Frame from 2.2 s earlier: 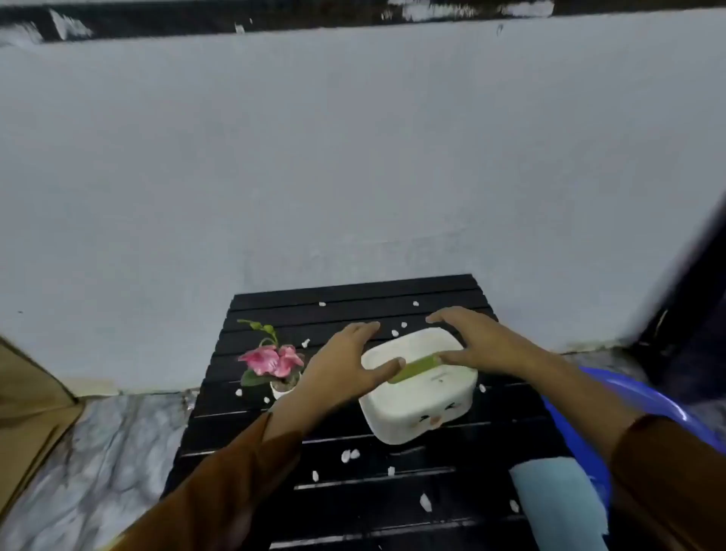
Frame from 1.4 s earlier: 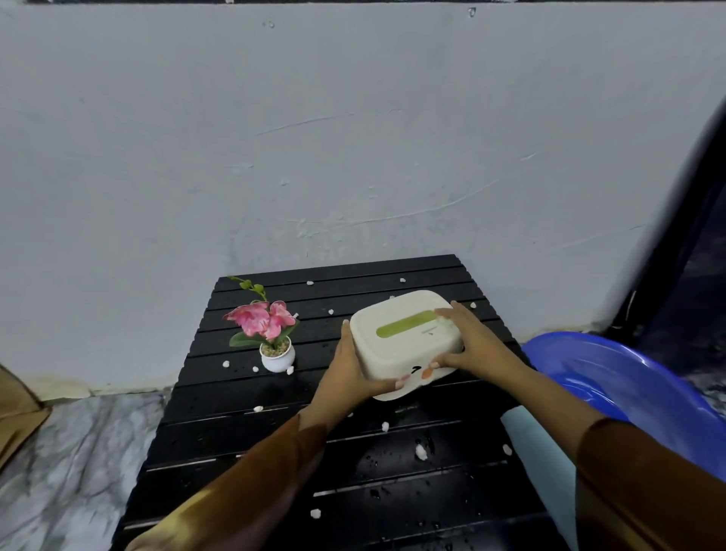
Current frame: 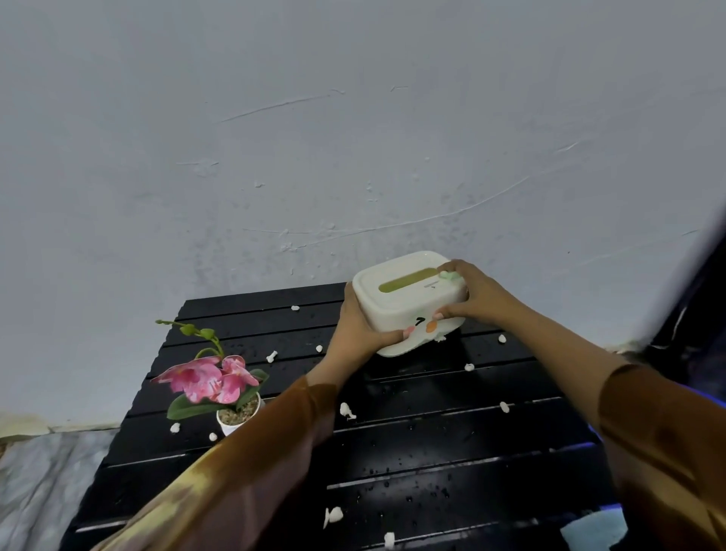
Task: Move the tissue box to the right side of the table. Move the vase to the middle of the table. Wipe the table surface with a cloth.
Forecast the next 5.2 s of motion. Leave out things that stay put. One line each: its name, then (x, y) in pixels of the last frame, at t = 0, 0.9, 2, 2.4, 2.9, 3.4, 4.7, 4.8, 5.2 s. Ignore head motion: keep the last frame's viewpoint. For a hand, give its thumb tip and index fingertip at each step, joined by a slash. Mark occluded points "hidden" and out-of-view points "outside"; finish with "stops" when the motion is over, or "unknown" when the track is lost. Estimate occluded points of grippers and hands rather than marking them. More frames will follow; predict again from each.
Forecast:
small white vase with pink orchid: (225, 393) (225, 393) (234, 382) (257, 311) (267, 302) stops
light blue cloth: (596, 529) (596, 529) (596, 529) (596, 529) (596, 529) (596, 529) (596, 529) outside outside
left hand: (419, 333)/(372, 281) (301, 457)/(276, 398) (163, 451)/(136, 405) (187, 426)/(166, 379) (179, 439)/(169, 379) (176, 443)/(164, 383) outside outside outside
right hand: (433, 315)/(437, 270) (354, 452)/(362, 382) (219, 421)/(242, 399) (234, 350)/(267, 336) (247, 338)/(278, 326) (265, 359)/(289, 332) outside outside outside

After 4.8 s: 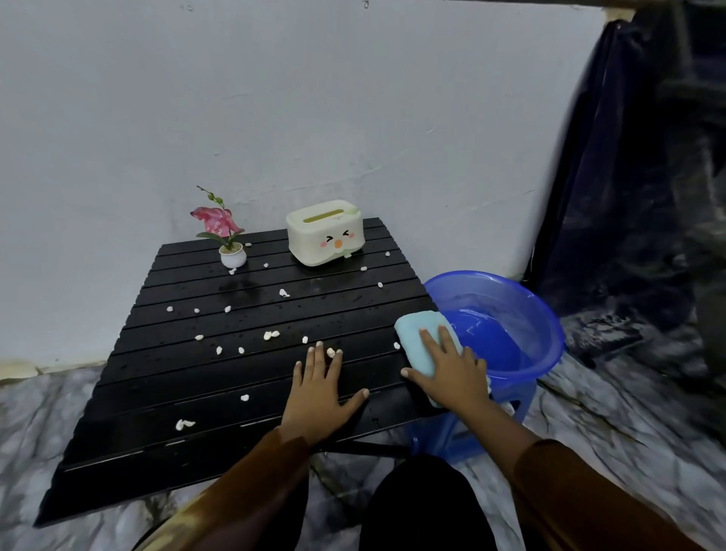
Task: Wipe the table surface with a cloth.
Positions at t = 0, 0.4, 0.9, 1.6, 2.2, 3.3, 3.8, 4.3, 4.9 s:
light blue cloth: (430, 344) (431, 345) (427, 342) (141, 400) (116, 437) (221, 403) (299, 334) (143, 372) (215, 318)
bunch of small white scraps: (271, 328) (271, 328) (271, 328) (271, 328) (271, 328) (271, 328) (271, 320) (257, 325) (240, 333)
left hand: (366, 388)/(337, 344) (369, 392)/(336, 346) (351, 381)/(327, 340) (63, 471)/(44, 437) (54, 468)/(36, 440) (109, 442)/(93, 412) (100, 439)/(84, 409) (100, 427)/(94, 396) (102, 418)/(94, 383)
right hand: (404, 367)/(424, 326) (407, 363)/(419, 327) (417, 351)/(422, 327) (130, 417)/(136, 379) (92, 471)/(107, 427) (202, 436)/(213, 395) (282, 351)/(292, 324) (124, 380)/(136, 354) (196, 337)/(203, 305)

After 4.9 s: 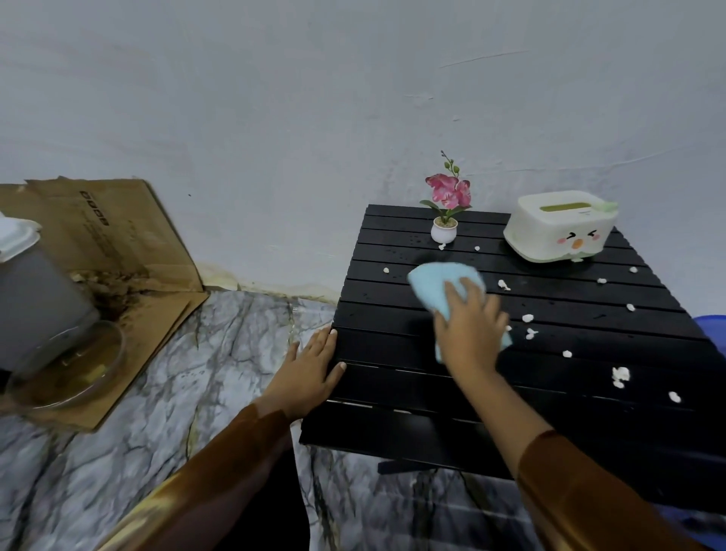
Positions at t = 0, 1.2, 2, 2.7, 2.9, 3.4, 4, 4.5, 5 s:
small white vase with pink orchid: (446, 208) (446, 208) (446, 208) (446, 208) (446, 208) (446, 208) (382, 166) (352, 177) (349, 171)
light blue cloth: (451, 295) (365, 295) (436, 254) (518, 278) (519, 271) (489, 258) (396, 240) (435, 229) (386, 221)
bunch of small white scraps: (531, 329) (506, 285) (506, 285) (577, 323) (566, 309) stops
left hand: (342, 360)/(333, 324) (344, 334)/(338, 301) (355, 293)/(351, 270) (368, 284)/(357, 260) (408, 271)/(391, 251) (456, 236)/(431, 223) (397, 190)/(382, 190) (366, 199)/(352, 200) (365, 193)/(350, 193)
right hand: (439, 311)/(449, 279) (354, 295)/(349, 274) (434, 253)/(436, 233) (506, 277)/(510, 263) (512, 267)/(516, 251) (488, 255)/(490, 235) (386, 240)/(389, 223) (426, 230)/(431, 216) (376, 219)/(379, 205)

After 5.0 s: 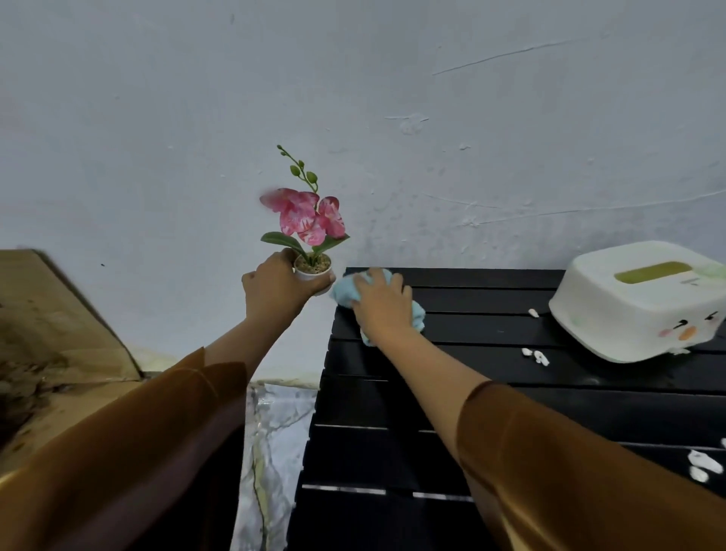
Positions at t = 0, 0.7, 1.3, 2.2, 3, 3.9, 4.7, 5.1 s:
cream tissue box with cartoon face: (642, 300) (642, 300) (642, 300) (642, 300) (655, 297) (619, 241) (605, 215) (612, 214)
small white vase with pink orchid: (309, 235) (355, 245) (419, 268) (448, 288) (454, 283) stops
light blue cloth: (372, 298) (500, 300) (482, 322) (580, 376) outside outside (682, 343) (699, 303)
bunch of small white scraps: (703, 462) (703, 462) (703, 462) (703, 462) (703, 462) (703, 462) (679, 447) (694, 442)
left hand: (335, 270)/(313, 266) (378, 278)/(356, 272) (443, 298)/(415, 297) (463, 353)/(454, 351) (696, 362)/(615, 277) (620, 276)/(583, 221) (594, 251)/(560, 198) (594, 249)/(562, 192)
right hand: (357, 296)/(360, 274) (489, 305)/(504, 283) (477, 325)/(493, 297) (574, 365)/(578, 336) outside outside (673, 358)/(639, 332) (685, 292)/(671, 277)

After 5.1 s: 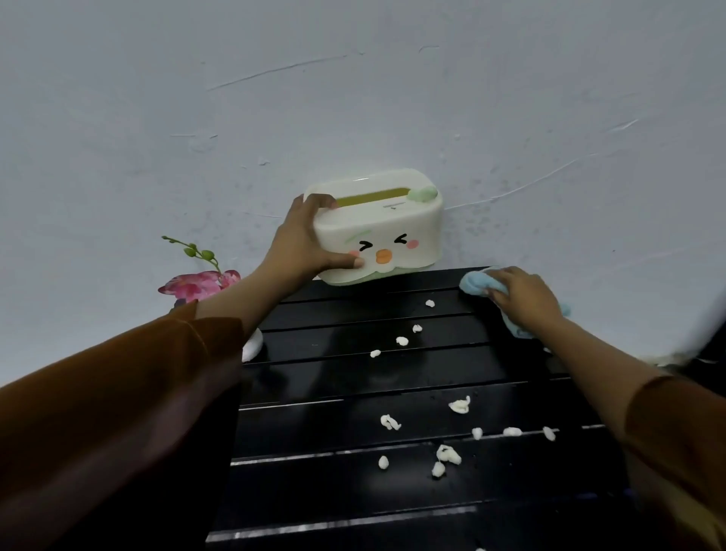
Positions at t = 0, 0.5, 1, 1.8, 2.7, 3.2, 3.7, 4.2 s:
cream tissue box with cartoon face: (375, 225) (372, 221) (364, 214) (388, 241) (404, 313) (408, 314) stops
light blue cloth: (501, 295) (400, 355) (428, 290) (525, 299) (555, 363) (562, 426) outside outside
bunch of small white scraps: (445, 437) (437, 435) (438, 461) (438, 461) (438, 461) (438, 461) (502, 495) outside
left hand: (363, 260)/(336, 206) (359, 255)/(332, 203) (346, 247)/(323, 191) (377, 274)/(351, 219) (397, 354)/(372, 294) (384, 365)/(337, 273) (193, 502)/(190, 441) outside
right hand: (489, 287)/(482, 272) (396, 370)/(377, 359) (410, 281)/(408, 274) (518, 305)/(510, 286) (549, 372)/(533, 345) (559, 436)/(534, 411) outside outside

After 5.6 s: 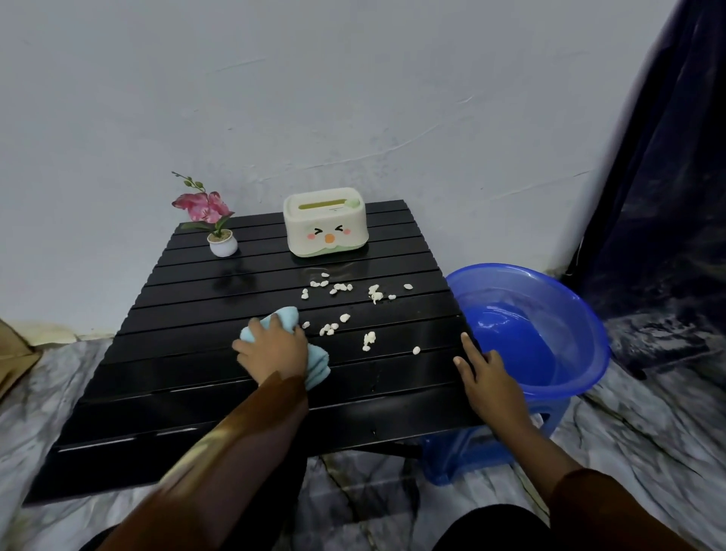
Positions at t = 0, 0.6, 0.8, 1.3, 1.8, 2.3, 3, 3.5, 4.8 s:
light blue cloth: (290, 344) (309, 311) (277, 323) (289, 299) (392, 290) (381, 294) (336, 361) (389, 367) (392, 300)
bunch of small white scraps: (349, 307) (349, 307) (349, 307) (371, 298) (416, 303) (431, 313) (431, 313) (445, 320) (449, 309)
left hand: (296, 326)/(276, 319) (312, 291)/(298, 278) (297, 308)/(271, 302) (298, 281)/(286, 279) (408, 273)/(401, 260) (395, 279)/(388, 269) (347, 329)/(336, 315) (401, 349)/(369, 338) (405, 284)/(387, 277)

